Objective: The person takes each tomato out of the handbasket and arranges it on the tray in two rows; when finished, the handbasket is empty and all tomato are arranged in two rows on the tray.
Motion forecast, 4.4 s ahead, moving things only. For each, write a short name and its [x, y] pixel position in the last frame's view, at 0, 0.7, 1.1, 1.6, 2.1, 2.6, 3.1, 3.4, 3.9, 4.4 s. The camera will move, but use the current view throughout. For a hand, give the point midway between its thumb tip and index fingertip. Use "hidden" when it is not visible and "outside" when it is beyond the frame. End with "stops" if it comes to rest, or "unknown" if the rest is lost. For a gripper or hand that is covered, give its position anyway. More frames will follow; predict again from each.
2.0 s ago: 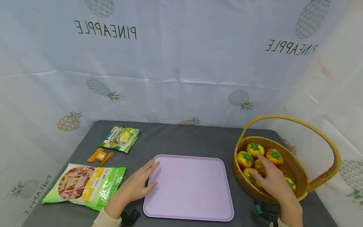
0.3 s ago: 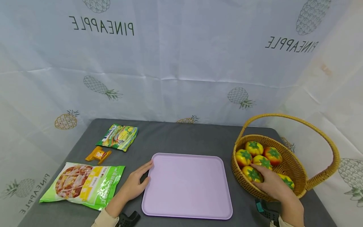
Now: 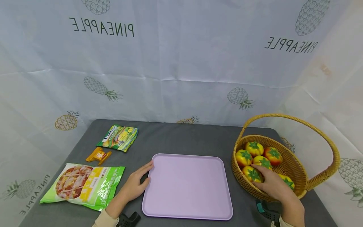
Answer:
yellow-red tomato: [252, 174] [253, 169] [252, 165] [244, 161] [228, 162] [211, 166] [198, 168] [190, 167] [177, 162] [169, 160]
right hand: [252, 176] [255, 171] [254, 166] [245, 161] [228, 163] [210, 167] [197, 169] [187, 169] [174, 163] [166, 160]

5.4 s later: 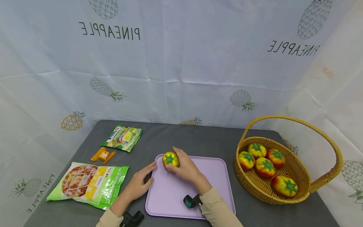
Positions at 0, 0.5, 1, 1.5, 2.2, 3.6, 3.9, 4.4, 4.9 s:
right hand: [169, 158] [175, 160] [205, 156] [240, 149] [268, 151] [268, 164] [267, 165] [267, 165] [268, 162]

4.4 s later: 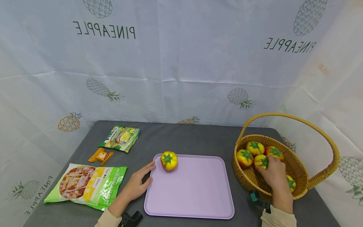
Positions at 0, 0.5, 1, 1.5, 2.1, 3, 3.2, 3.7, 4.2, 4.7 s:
yellow-red tomato: [261, 163] [262, 160] [263, 156] [248, 151] [225, 152] [198, 162] [195, 163] [191, 161] [188, 160] [189, 159]
right hand: [265, 163] [266, 160] [265, 154] [247, 150] [225, 152] [196, 162] [193, 163] [188, 162] [186, 160] [186, 159]

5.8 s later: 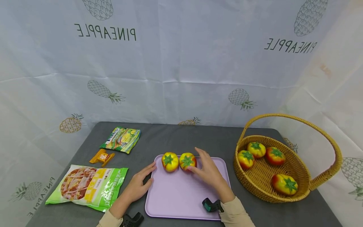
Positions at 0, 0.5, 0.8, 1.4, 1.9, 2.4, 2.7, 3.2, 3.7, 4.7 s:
yellow-red tomato: [246, 160] [246, 160] [246, 160] [246, 160] [245, 158] [245, 159] [246, 159] [246, 159] [246, 159] [249, 151]
right hand: [191, 159] [210, 150] [220, 147] [243, 147] [248, 153] [248, 156] [248, 158] [249, 159] [249, 159] [252, 150]

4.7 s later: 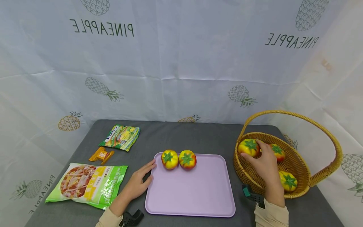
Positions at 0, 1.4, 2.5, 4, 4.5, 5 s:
yellow-red tomato: [248, 149] [213, 152] [207, 159] stops
right hand: [252, 147] [213, 153] [206, 159] [223, 152] [255, 157] [281, 167]

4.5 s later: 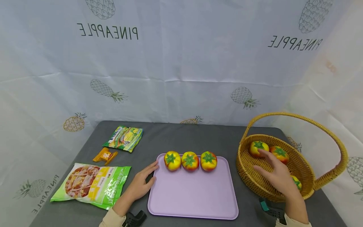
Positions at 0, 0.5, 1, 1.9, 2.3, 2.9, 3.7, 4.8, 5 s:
yellow-red tomato: [295, 182] [295, 182] [286, 183] [282, 178] [278, 171] [256, 163] [219, 166] [182, 169] [175, 174]
right hand: [258, 159] [284, 170] [286, 176] [283, 177] [278, 169] [254, 161] [217, 166] [179, 169] [172, 174]

